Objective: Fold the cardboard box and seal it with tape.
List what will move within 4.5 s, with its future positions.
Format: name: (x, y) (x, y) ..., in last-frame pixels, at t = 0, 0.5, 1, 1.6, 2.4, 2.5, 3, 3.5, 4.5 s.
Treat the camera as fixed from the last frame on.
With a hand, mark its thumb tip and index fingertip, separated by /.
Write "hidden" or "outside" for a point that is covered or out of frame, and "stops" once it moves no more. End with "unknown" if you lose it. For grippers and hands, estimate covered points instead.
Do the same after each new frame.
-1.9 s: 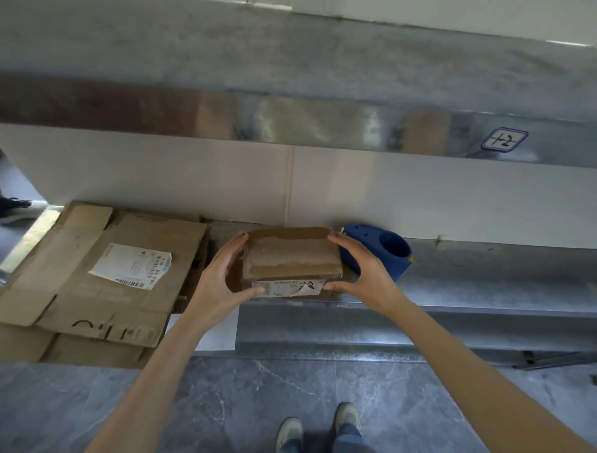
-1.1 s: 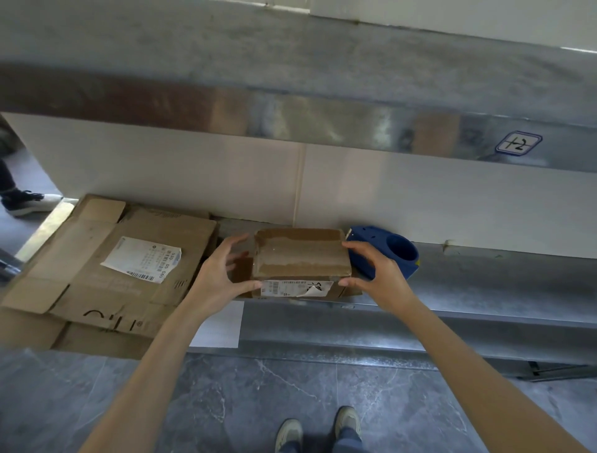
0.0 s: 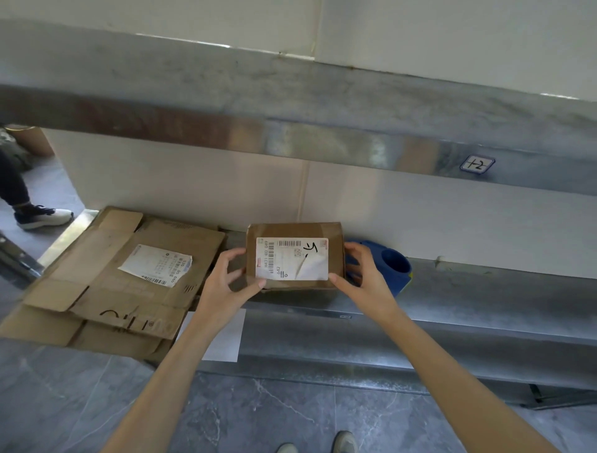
small brown cardboard box: (295, 255) (292, 242) (297, 261) (294, 266) (296, 272) (297, 275) (294, 266) (297, 269) (433, 237)
left hand: (265, 283)/(247, 249) (264, 280)/(246, 240) (265, 266)/(243, 236) (258, 263)/(241, 239) (266, 295)/(245, 246) (269, 305)/(247, 252) (279, 296)/(252, 240) (270, 284)/(251, 241) (395, 241)/(384, 202)
right hand: (330, 276)/(340, 249) (331, 269)/(346, 231) (339, 268)/(349, 237) (333, 271)/(337, 252) (346, 249)/(348, 249) (350, 244)/(353, 250) (331, 261)/(338, 238) (331, 281)/(345, 242) (465, 256)/(485, 229)

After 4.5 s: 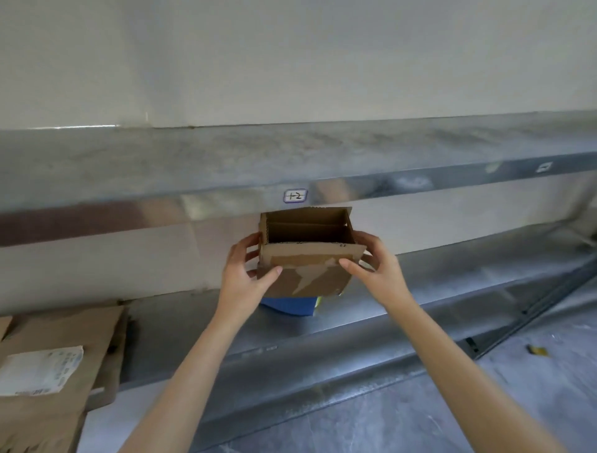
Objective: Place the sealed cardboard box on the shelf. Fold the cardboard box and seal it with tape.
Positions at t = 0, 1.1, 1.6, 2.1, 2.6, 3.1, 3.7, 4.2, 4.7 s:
small brown cardboard box: (309, 254) (512, 233) (545, 225) (590, 218) (591, 219) outside outside hidden hidden
left hand: (281, 267)/(262, 234) (485, 243)/(470, 220) (523, 234)/(506, 214) (571, 230)/(547, 213) (574, 232)/(551, 212) (567, 225)/(548, 207) (514, 224)/(473, 209) (406, 280)/(370, 261) (306, 296)/(252, 278)
right hand: (342, 262)/(352, 234) (541, 244)/(545, 223) (568, 232)/(571, 213) outside outside outside (525, 209)/(511, 190) (433, 242)/(418, 216) (325, 262)/(310, 232)

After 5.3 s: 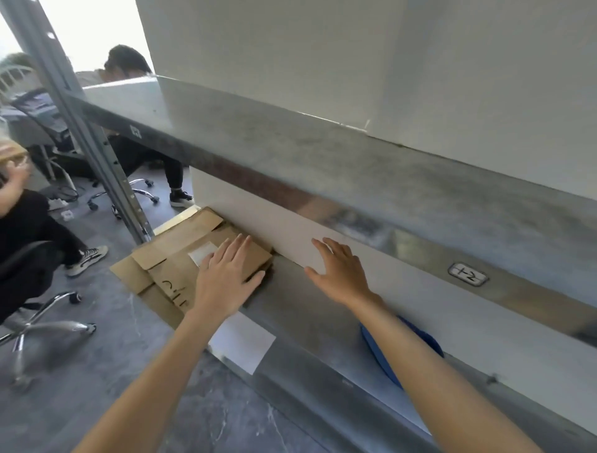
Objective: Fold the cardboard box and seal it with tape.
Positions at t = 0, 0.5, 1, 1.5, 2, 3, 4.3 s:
larger cardboard box with white label: (191, 262) (191, 262) (191, 262) (209, 252) (273, 265) (300, 284) (299, 281)
left hand: (263, 268)/(247, 235) (205, 234)/(200, 206) (182, 243)/(181, 220) (190, 243)/(187, 210) (242, 267)/(238, 208) (275, 268)/(280, 215) (280, 258)/(281, 231)
right hand: (306, 264)/(315, 236) (254, 242)/(271, 224) (233, 264)/(258, 253) (239, 257)/(268, 241) (317, 276)/(356, 260) (333, 296)/(378, 280) (334, 279)/(351, 262)

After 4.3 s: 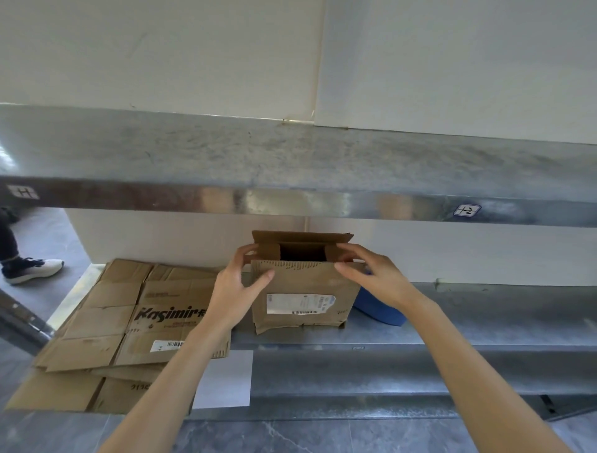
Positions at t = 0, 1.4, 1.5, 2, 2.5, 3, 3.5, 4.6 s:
larger cardboard box with white label: (303, 283) (305, 293) (305, 293) (302, 293) (310, 293) (314, 291) (314, 290) (298, 301)
blue tape dispenser: (381, 308) (381, 308) (381, 308) (381, 308) (385, 295) (380, 299) (382, 293) (309, 273)
left hand: (274, 271)/(259, 245) (272, 288)/(271, 272) (272, 288)/(272, 271) (277, 290)/(273, 269) stops
right hand: (338, 264)/(336, 244) (340, 286)/(339, 272) (336, 282)/(340, 272) (308, 283)/(308, 269) (375, 292)/(382, 275) (380, 306)/(379, 273) (384, 294)/(384, 263) (297, 279)/(288, 249)

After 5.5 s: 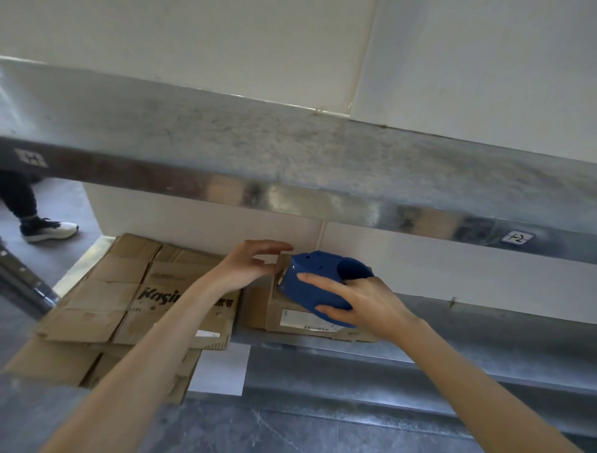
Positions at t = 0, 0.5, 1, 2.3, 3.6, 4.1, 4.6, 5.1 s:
blue tape dispenser: (324, 285) (327, 283) (344, 271) (369, 279) (362, 274) (361, 275) (364, 277) (374, 280)
left hand: (280, 267)/(294, 247) (280, 268)/(292, 270) (263, 250)/(269, 249) (273, 287)/(272, 279) (272, 275)/(271, 282) (272, 274)/(267, 276) (307, 291)/(294, 250) (314, 323)/(311, 265)
right hand: (321, 299)/(305, 263) (324, 295)/(306, 261) (335, 297)/(322, 251) (355, 291)/(341, 257) (341, 283)/(327, 256) (341, 282)/(326, 256) (341, 283)/(326, 255) (348, 288)/(332, 258)

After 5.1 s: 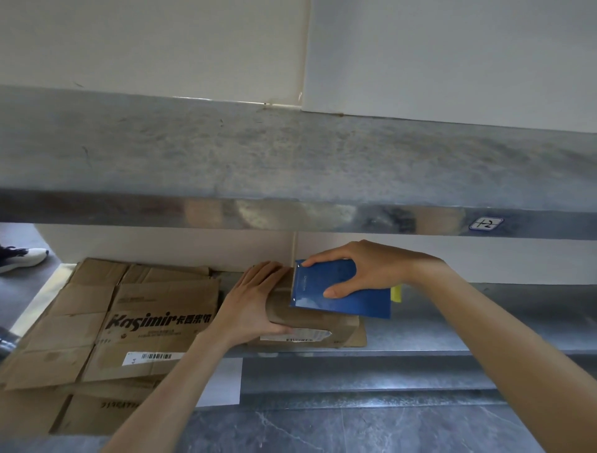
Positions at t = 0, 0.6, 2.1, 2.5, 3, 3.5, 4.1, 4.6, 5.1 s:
larger cardboard box with white label: (300, 315) (309, 310) (314, 306) (313, 306) (308, 303) (301, 299) stops
blue tape dispenser: (340, 289) (389, 297) (411, 292) (400, 292) (385, 296) (380, 297) (381, 294) (394, 295) (394, 295)
left hand: (296, 330)/(286, 268) (294, 328)/(287, 265) (297, 328)/(288, 265) (299, 326)/(287, 264) (294, 324)/(280, 260) (286, 323)/(272, 259) (289, 326)/(276, 262) stops
right hand: (323, 291)/(303, 261) (371, 300)/(348, 271) (386, 297)/(365, 276) (375, 298)/(356, 276) (370, 295)/(370, 261) (368, 303)/(376, 269) (378, 274)/(383, 266) (350, 275)/(346, 262) (350, 276)/(348, 261)

